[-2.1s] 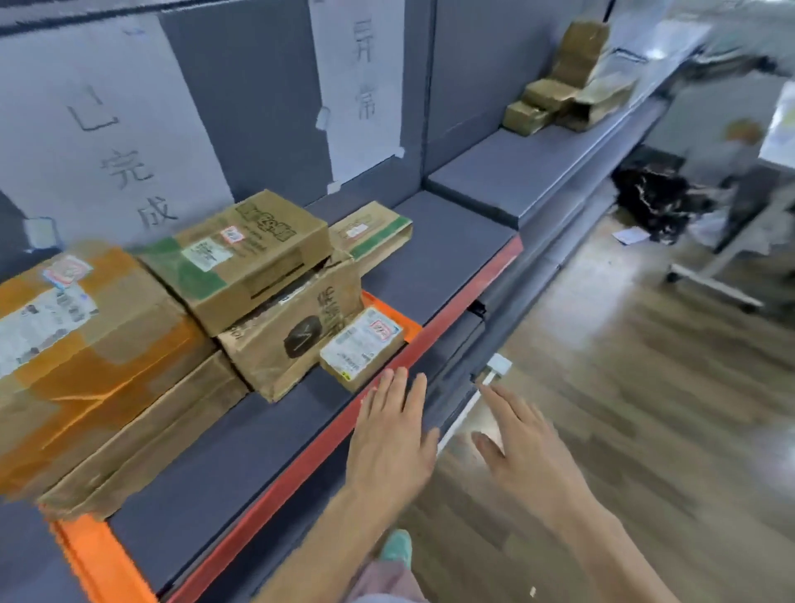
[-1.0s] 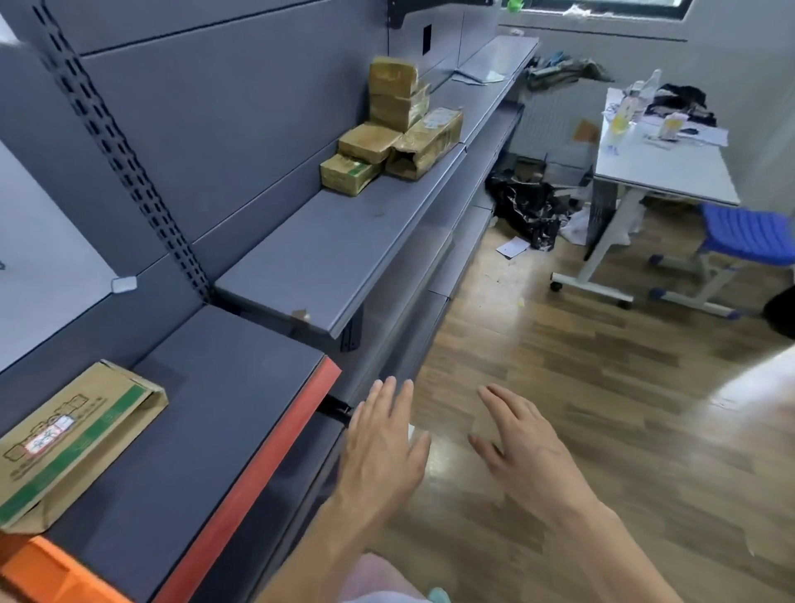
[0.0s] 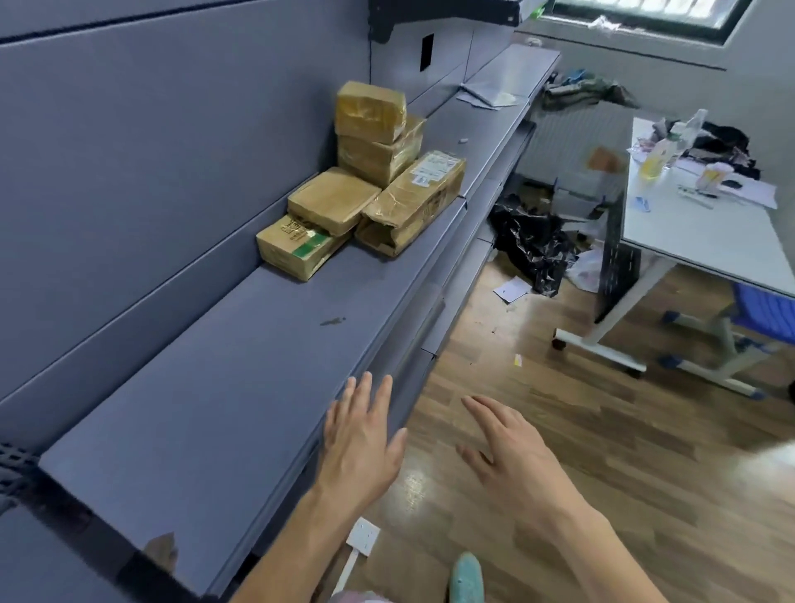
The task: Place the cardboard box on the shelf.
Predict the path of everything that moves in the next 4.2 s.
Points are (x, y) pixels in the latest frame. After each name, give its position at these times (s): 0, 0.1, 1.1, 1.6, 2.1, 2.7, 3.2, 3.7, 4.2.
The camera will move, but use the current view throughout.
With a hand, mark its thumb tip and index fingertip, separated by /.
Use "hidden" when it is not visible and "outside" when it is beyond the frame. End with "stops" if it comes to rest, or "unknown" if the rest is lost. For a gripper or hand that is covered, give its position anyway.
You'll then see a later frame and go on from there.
small cardboard box with yellow tape: (370, 112) (370, 112) (370, 112) (370, 112) (370, 112) (371, 104) (383, 163) (363, 208) (358, 199)
left hand: (400, 416)/(379, 363) (405, 395)/(382, 346) (396, 243)/(364, 218) (372, 222)/(338, 199) (384, 188)/(351, 171) (389, 115)/(351, 119) (402, 148)/(348, 145) (376, 173)/(351, 189) (368, 189)/(316, 193)
right hand: (461, 436)/(466, 387) (461, 408)/(463, 363) (436, 246)/(424, 222) (410, 205)/(396, 189) (409, 120)/(399, 107) (397, 118)/(388, 82) (423, 166)/(393, 130) (392, 183)/(372, 176) (382, 183)/(354, 172)

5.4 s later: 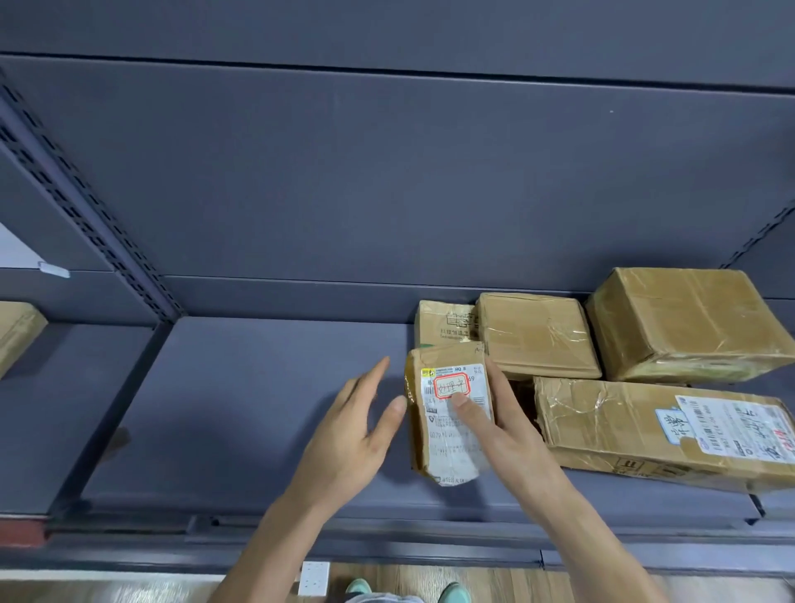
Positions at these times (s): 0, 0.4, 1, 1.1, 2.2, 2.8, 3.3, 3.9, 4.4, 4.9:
small cardboard box with yellow tape: (450, 413) (400, 433) (262, 451) (228, 465) outside outside outside outside outside outside
left hand: (400, 396)/(388, 353) (331, 435)/(317, 389) (201, 509)/(157, 469) (159, 536)/(111, 500) outside outside outside outside outside outside
right hand: (454, 392)/(470, 349) (412, 405)/(416, 369) (259, 421)/(251, 391) (221, 436)/(211, 407) outside outside outside outside outside outside

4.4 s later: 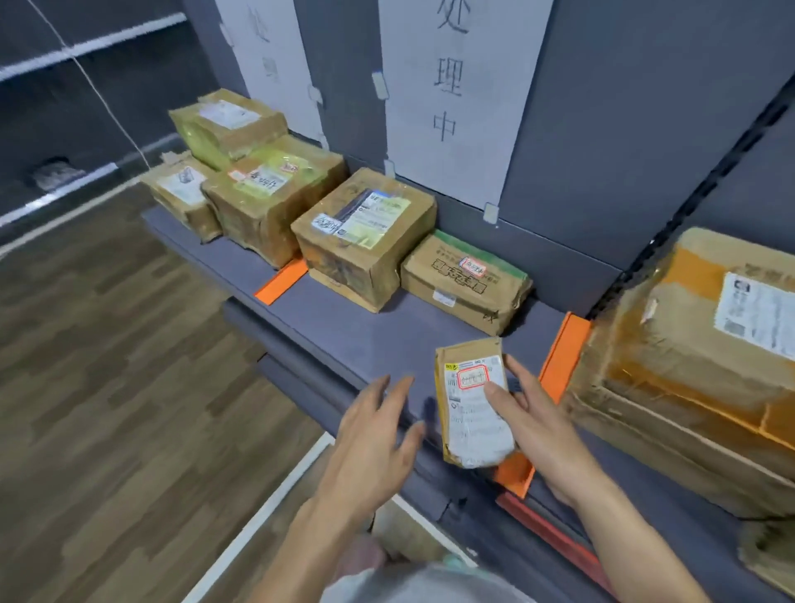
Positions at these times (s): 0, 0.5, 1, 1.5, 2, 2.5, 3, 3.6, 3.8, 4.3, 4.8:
small cardboard box with yellow tape: (475, 402) (486, 387) (496, 387) (513, 361) (512, 362) (521, 364) (525, 348) (518, 355) (517, 354) (524, 350) (538, 318)
left hand: (418, 417)/(409, 368) (442, 368)/(454, 327) (468, 428)/(492, 344) (486, 396)/(513, 323) (475, 352)/(503, 332) (496, 324)/(524, 308) (482, 321)/(518, 300) (479, 321)/(511, 299) (475, 326)/(511, 297) (478, 329)/(514, 296) (478, 332)/(513, 298)
right hand: (484, 384)/(493, 358) (506, 374)/(528, 360) (496, 407)/(549, 368) (492, 412)/(522, 363) (460, 390)/(521, 361) (482, 393)/(538, 364) (495, 367)/(546, 344) (484, 382)/(534, 353) (487, 381)/(534, 352) (495, 377)/(540, 349) (504, 336)/(551, 314)

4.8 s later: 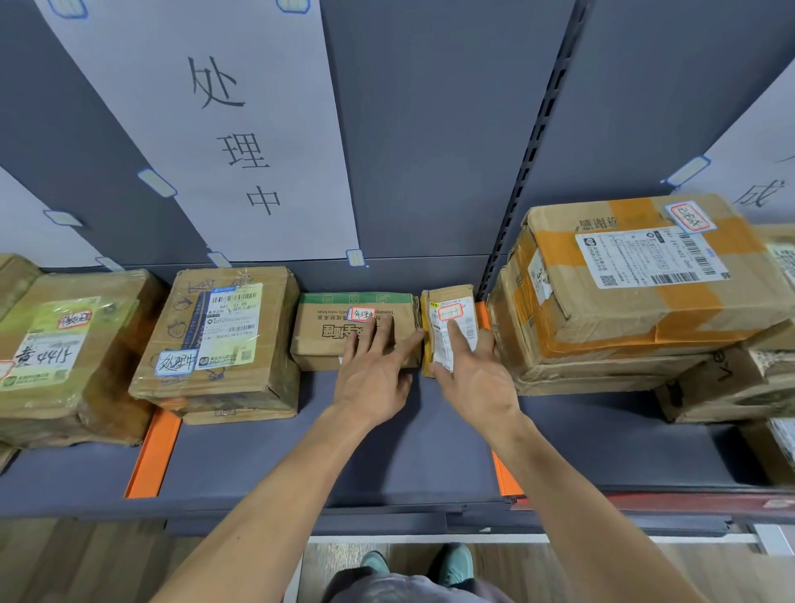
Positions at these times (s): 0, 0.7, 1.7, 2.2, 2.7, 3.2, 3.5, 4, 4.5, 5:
left hand: (408, 371)/(418, 323) (407, 412)/(412, 356) outside outside outside outside outside outside outside outside
right hand: (432, 363)/(456, 319) (450, 414)/(465, 355) outside outside outside outside outside outside outside outside

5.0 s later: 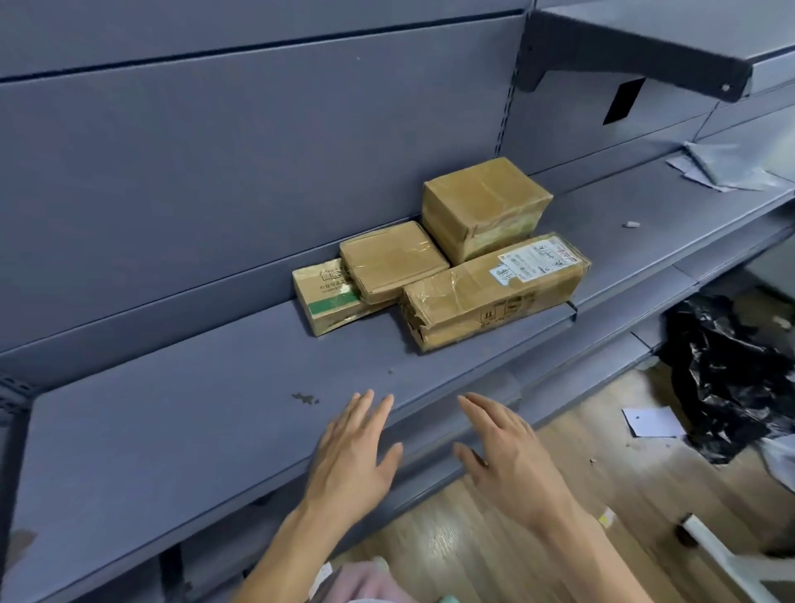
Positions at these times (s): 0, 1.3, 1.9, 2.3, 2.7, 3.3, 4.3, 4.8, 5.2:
flat brown cardboard box with blue-edged sticker: (393, 260) (393, 260) (392, 259) (371, 268) (373, 267) (380, 273) (399, 276) (409, 293) (384, 327)
left hand: (397, 436)/(387, 385) (383, 303)/(371, 256) (381, 287)/(373, 264) (348, 290)/(322, 264) (344, 291)/(320, 266) (314, 238)/(305, 247) (387, 284)/(353, 255) (378, 281)/(361, 263) (351, 316)/(333, 307)
right hand: (458, 440)/(461, 390) (418, 289)/(417, 264) (409, 280)/(416, 262) (403, 272)/(399, 246) (402, 250)/(401, 240) (413, 262)/(416, 250) (433, 244)/(420, 221) (435, 257)/(429, 224) (401, 289)/(394, 256)

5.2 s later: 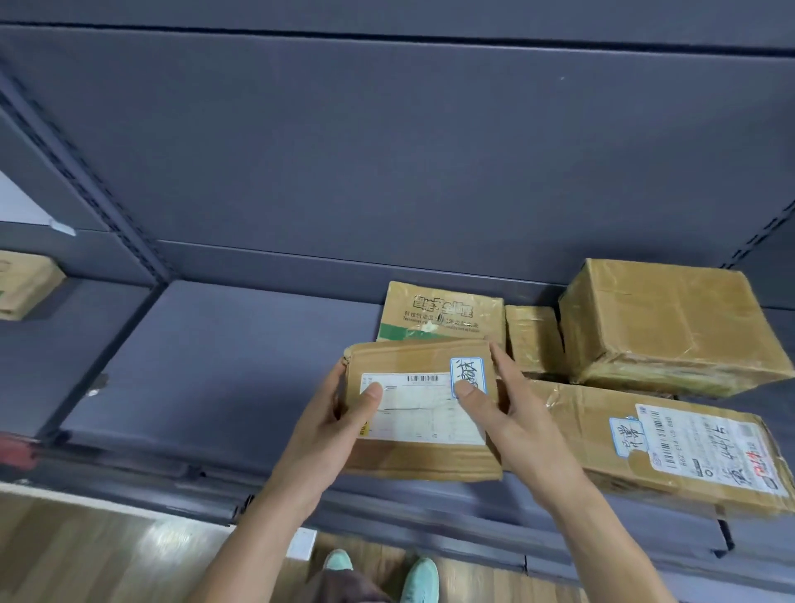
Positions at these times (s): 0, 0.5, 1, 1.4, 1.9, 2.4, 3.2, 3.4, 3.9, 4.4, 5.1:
flat brown cardboard box with blue-edged sticker: (421, 408) (281, 429) outside outside outside outside outside outside outside outside outside
left hand: (379, 383)/(376, 356) (230, 414)/(214, 390) outside outside outside outside outside outside outside outside outside
right hand: (459, 384)/(482, 335) (329, 399)/(339, 352) outside/(23, 458) outside outside outside outside outside outside outside outside

